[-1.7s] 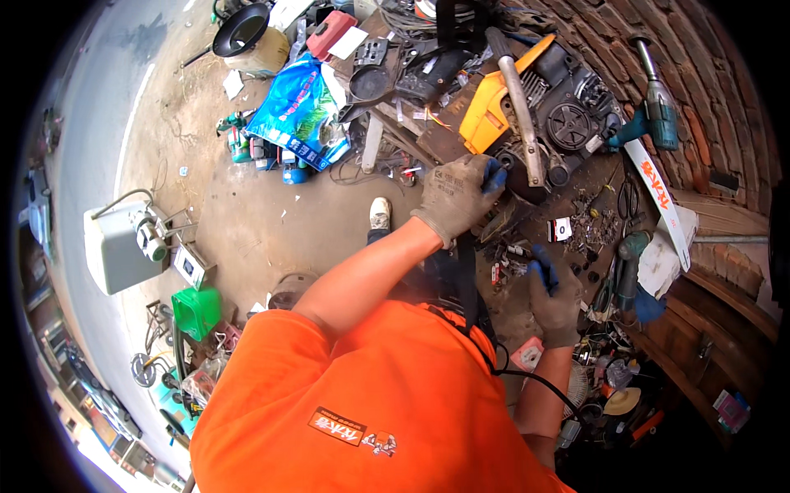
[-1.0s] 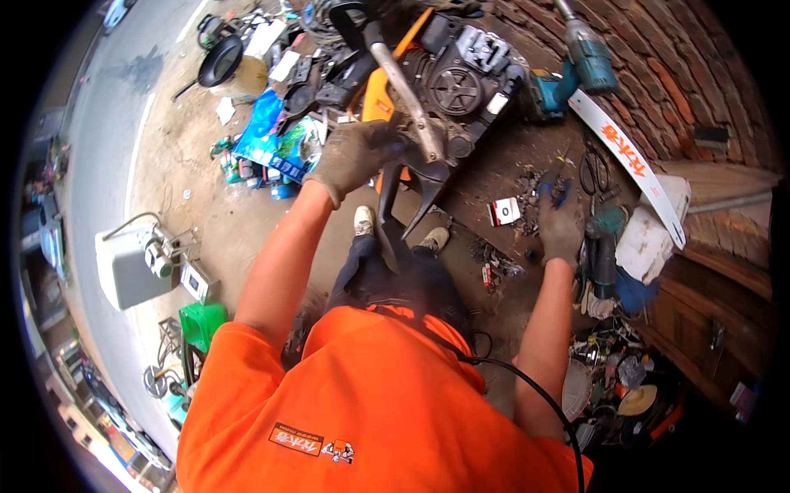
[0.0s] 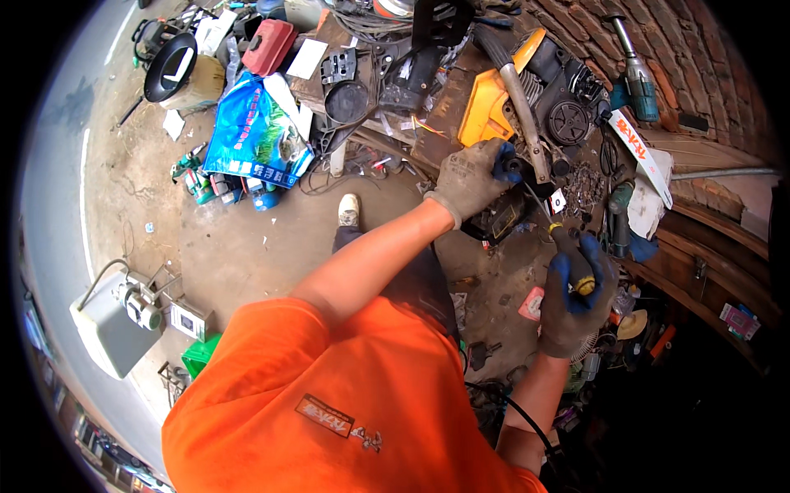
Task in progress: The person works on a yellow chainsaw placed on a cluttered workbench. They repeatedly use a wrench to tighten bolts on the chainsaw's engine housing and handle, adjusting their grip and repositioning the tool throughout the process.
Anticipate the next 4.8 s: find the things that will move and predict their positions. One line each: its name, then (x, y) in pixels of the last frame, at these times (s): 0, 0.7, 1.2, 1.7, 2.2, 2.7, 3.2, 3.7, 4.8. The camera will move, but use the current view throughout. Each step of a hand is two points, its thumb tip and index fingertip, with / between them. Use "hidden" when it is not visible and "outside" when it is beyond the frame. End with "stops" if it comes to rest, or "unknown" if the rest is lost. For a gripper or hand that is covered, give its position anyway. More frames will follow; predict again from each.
yellow and black screwdriver: (562, 240) (537, 221) (546, 226) (559, 229) (566, 226) (568, 220) (568, 213) stops
left hand: (514, 179)/(502, 156) (516, 180)/(503, 153) (509, 192)/(526, 129) (518, 191)/(536, 133) stops
right hand: (559, 262)/(591, 245) (531, 244)/(556, 220) (538, 243)/(575, 221) (557, 253)/(583, 234) (562, 248)/(587, 224) (567, 241)/(591, 216) (576, 240)/(594, 207) (567, 238)/(589, 207) (574, 238)/(589, 209)

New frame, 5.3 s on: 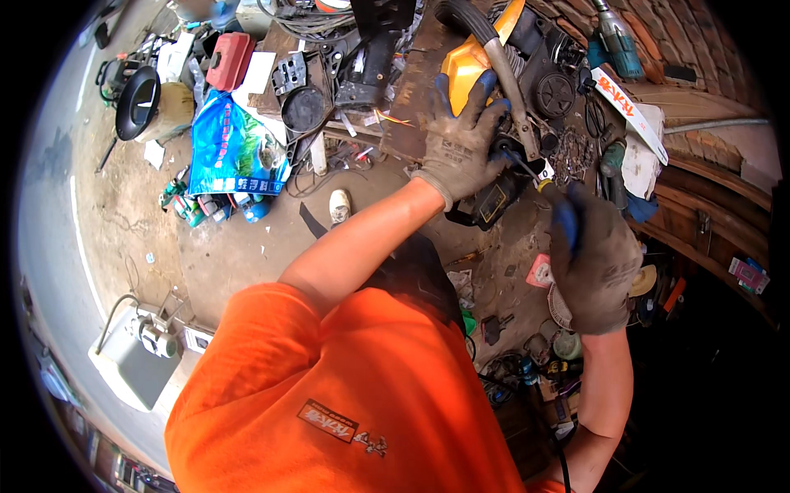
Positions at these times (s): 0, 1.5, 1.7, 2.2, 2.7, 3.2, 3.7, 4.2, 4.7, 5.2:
right hand: (558, 227)/(574, 177) (550, 235)/(565, 191) (567, 230)/(584, 197) (549, 234)/(568, 196) (544, 236)/(563, 191) (559, 226)/(573, 181) (561, 230)/(570, 184) (551, 226)/(569, 175) (562, 229)/(570, 189) (556, 226)/(571, 179)

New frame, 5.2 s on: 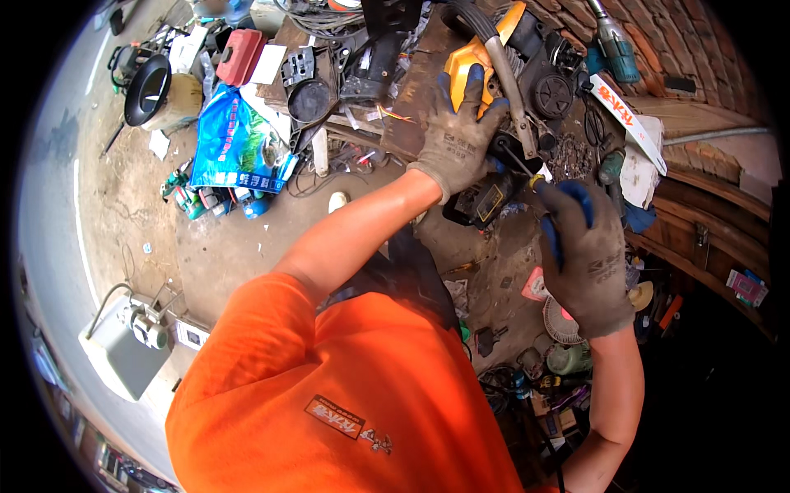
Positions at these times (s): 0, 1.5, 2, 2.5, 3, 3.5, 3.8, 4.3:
yellow and black screwdriver: (538, 184) (550, 182) (549, 180) (544, 180) (540, 177) (526, 175) (508, 177) (520, 195)
left hand: (491, 164)/(502, 100) (491, 162)/(506, 105) (494, 167)/(507, 104) (490, 161)/(507, 105) (491, 160)/(506, 104) (484, 164)/(489, 106) (482, 177)/(522, 190) (514, 171)/(539, 198)
right hand: (551, 218)/(566, 170) (568, 222)/(570, 183) (568, 220)/(568, 180) (563, 223)/(570, 176) (547, 211)/(564, 161) (532, 218)/(549, 174) (509, 224)/(521, 175) (521, 234)/(541, 196)

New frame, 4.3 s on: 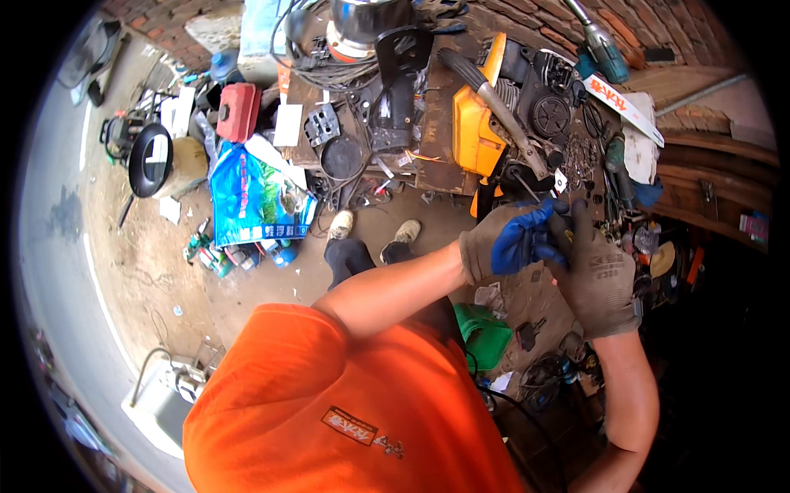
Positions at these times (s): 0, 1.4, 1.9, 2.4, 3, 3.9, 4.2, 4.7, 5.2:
yellow and black screwdriver: (552, 218) (547, 217) (542, 219) (543, 222) (536, 215) (540, 208) (535, 216) (545, 213) (532, 209)
left hand: (544, 199)/(567, 218) (496, 108)/(510, 105) (489, 118)/(506, 110) (493, 125)/(508, 112) (491, 124)/(504, 110) (492, 124)/(507, 107) (490, 130)/(503, 115) (497, 126)/(507, 107) (493, 129)/(502, 109)
right hand: (558, 251)/(568, 215) (552, 250)/(561, 216) (541, 241)/(552, 226) (549, 226)/(551, 230) (537, 225)/(535, 238) (541, 231)/(558, 208) (530, 251)/(542, 225) (541, 224)/(552, 226) (532, 238)/(535, 237)

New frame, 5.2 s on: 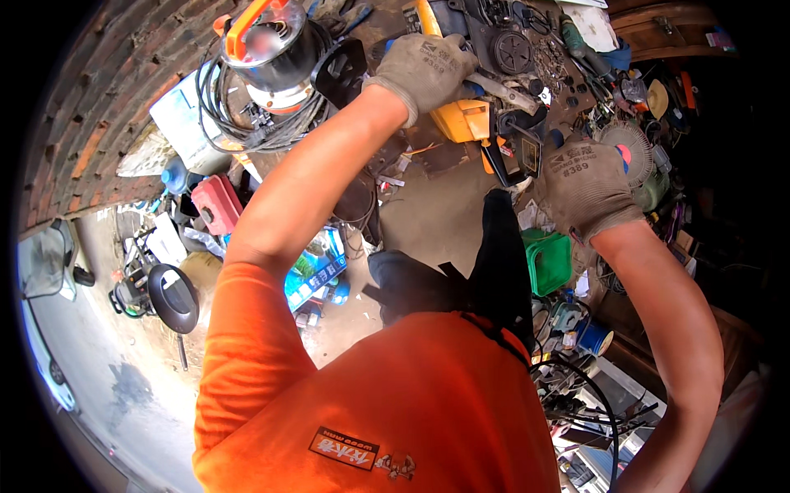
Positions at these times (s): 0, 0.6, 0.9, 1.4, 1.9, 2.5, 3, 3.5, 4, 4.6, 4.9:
yellow and black screwdriver: (543, 145) (550, 137) (544, 148) (570, 148) (559, 86) (548, 49) (539, 50) stops
small thin pick tool: hidden hidden hidden hidden hidden hidden (562, 75) (553, 80) (528, 130) hidden hidden
left hand: (465, 89)/(460, 65) (468, 84)/(462, 59) (465, 86)/(460, 58) (458, 84)/(459, 55) (468, 132)/(457, 103) (458, 141)/(452, 140) (477, 164)/(462, 148) (489, 182)/(468, 174) (518, 157)/(502, 140) (505, 165)/(503, 154) (496, 180)/(487, 164)
right hand: (557, 172)/(559, 168) (556, 144)/(570, 136) (557, 163)/(556, 157) (583, 162)/(584, 155) (622, 179)/(612, 172) (548, 57)/(538, 37) (576, 91)/(572, 84) (559, 97)/(561, 94) (542, 129)/(534, 135) (589, 93)/(593, 88) (582, 95)/(588, 85)

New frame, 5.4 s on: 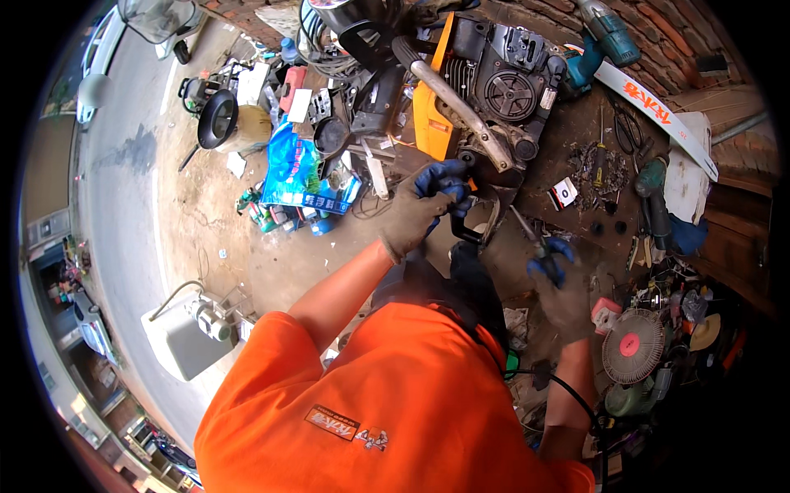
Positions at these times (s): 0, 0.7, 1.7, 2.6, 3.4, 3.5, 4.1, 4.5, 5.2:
needle-nose pliers: (535, 239) (496, 223) (488, 207) (483, 213) (479, 207) (480, 207) (490, 211) (490, 206) (484, 213)
left hand: (452, 194)/(461, 168) (451, 182)/(454, 151) (458, 166)/(458, 121) (461, 166)/(454, 126) (446, 165)/(454, 123) (444, 167)/(452, 124) (450, 167)/(454, 124) (448, 164)/(454, 121) (455, 167)/(455, 122)
right hand: (537, 267)/(542, 260) (488, 243)/(496, 251) (478, 232)/(481, 244) (476, 234)/(468, 244) (471, 222)/(464, 230) (470, 230)/(466, 236) (484, 240)/(497, 235) (479, 236)/(494, 232) (473, 229)/(475, 245)

